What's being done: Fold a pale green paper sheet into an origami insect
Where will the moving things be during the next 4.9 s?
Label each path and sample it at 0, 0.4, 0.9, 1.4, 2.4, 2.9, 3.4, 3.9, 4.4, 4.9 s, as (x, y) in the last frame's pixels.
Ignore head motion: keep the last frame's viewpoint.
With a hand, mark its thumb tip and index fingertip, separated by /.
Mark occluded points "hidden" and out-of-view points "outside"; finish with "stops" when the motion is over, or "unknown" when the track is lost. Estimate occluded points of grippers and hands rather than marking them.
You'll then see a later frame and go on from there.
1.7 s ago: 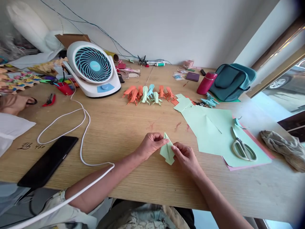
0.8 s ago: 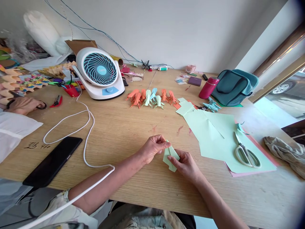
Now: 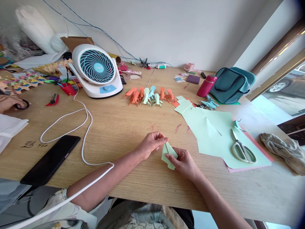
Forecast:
pale green folded origami paper: (169, 155) (170, 156) (169, 153) (174, 153) (172, 156) (173, 143) (173, 147) (169, 142) (167, 143) (164, 140)
left hand: (171, 140)/(162, 142) (173, 144)/(162, 147) (172, 145)/(161, 147) (173, 148)/(164, 148) (174, 155)/(166, 154) (171, 142)/(164, 146) (175, 152)/(170, 152) (174, 145)/(169, 146) (173, 143)/(164, 146) (170, 139)/(161, 143)
right hand: (165, 154)/(171, 161) (167, 154)/(172, 161) (167, 157)/(172, 161) (172, 155)/(176, 159) (172, 154)/(182, 160) (175, 149)/(177, 153) (175, 147)/(179, 155) (171, 148)/(177, 157) (167, 153)/(171, 161) (166, 155)/(175, 161)

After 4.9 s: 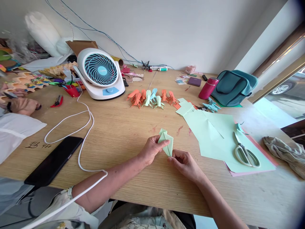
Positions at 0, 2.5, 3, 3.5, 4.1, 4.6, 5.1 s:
left hand: (172, 141)/(163, 145) (171, 144)/(160, 147) (171, 142)/(161, 147) (166, 135)/(161, 142) (176, 144)/(167, 148) (175, 145)/(165, 149) (173, 141)/(164, 147)

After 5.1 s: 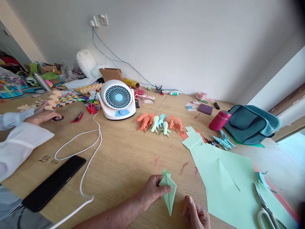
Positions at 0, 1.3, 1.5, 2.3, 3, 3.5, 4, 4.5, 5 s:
pale green folded origami paper: (168, 190) (179, 185) (182, 184) (182, 177) (178, 180) (170, 179) (171, 181) (173, 182) (173, 182)
left hand: (173, 189)/(164, 191) (186, 186)/(176, 189) (187, 187)/(179, 190) (188, 180)/(177, 182) (185, 181)/(175, 183) (175, 183)/(167, 182) (175, 186)/(168, 185) (177, 187)/(171, 186) (178, 186)/(170, 188)
right hand: (187, 197)/(184, 222) (178, 197)/(173, 210) (180, 196)/(174, 209) (182, 195)/(177, 210) (175, 200)/(174, 218) unknown

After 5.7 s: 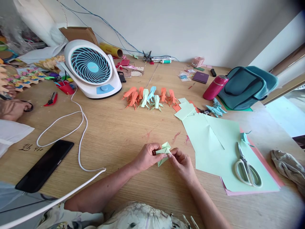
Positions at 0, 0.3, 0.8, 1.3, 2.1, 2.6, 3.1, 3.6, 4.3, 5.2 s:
pale green folded origami paper: (164, 152) (166, 150) (173, 154) (168, 153) (162, 162) (163, 166) (164, 168) (163, 165) stops
left hand: (168, 155)/(157, 157) (166, 152)/(160, 156) (170, 154)/(169, 154) (167, 155)/(167, 149) (159, 161)/(158, 159) (159, 166)/(163, 164) (160, 164)/(161, 166) (162, 166)/(161, 169) (159, 173)/(165, 169) (159, 174)/(167, 169)
right hand: (169, 154)/(169, 158) (172, 153)/(171, 150) (169, 158)/(168, 146) (169, 155)/(168, 146) (166, 167)/(163, 160) (168, 169)/(164, 162) (170, 167)/(168, 167) (171, 169)/(167, 171) (177, 177)/(171, 178) (171, 184)/(166, 170)

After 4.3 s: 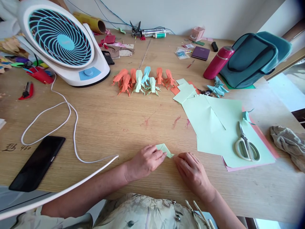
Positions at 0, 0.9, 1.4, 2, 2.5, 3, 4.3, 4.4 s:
left hand: (160, 159)/(167, 154) (161, 160)/(168, 155) (160, 161)/(168, 154) (160, 162)/(166, 155) (165, 154)/(163, 156) (165, 152)/(164, 155) stops
right hand: (180, 161)/(173, 162) (173, 167)/(167, 155) (175, 167)/(175, 152) (174, 164)/(166, 158) (173, 159)/(168, 159) (172, 156)/(169, 157) (174, 154)/(172, 157) (175, 154)/(172, 157)

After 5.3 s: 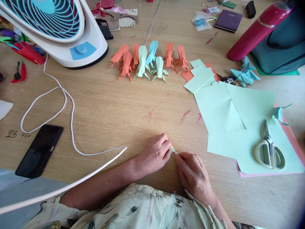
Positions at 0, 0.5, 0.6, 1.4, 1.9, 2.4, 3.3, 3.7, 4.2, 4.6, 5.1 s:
pale green folded origami paper: (172, 150) (171, 150) (172, 149) (170, 149) (170, 149) (170, 149) (167, 147) (169, 150) (171, 154) (173, 143) (171, 145)
left hand: (169, 148)/(169, 152) (169, 149)/(168, 151) (169, 149)/(168, 151) (168, 150)/(169, 148) (166, 151)/(170, 149) (166, 149)/(171, 149) (160, 159)/(174, 154) (163, 156)/(173, 152) (172, 151)/(168, 152) (170, 141)/(171, 143) (172, 140)/(173, 138)
right hand: (181, 164)/(173, 153) (181, 163)/(173, 153) (181, 163)/(173, 153) (179, 165)/(170, 157) (179, 162)/(169, 155) (177, 162)/(171, 153) (181, 164)/(173, 155) (183, 162)/(176, 158) (178, 155)/(175, 156) (179, 149)/(178, 142) (177, 146)/(173, 146)

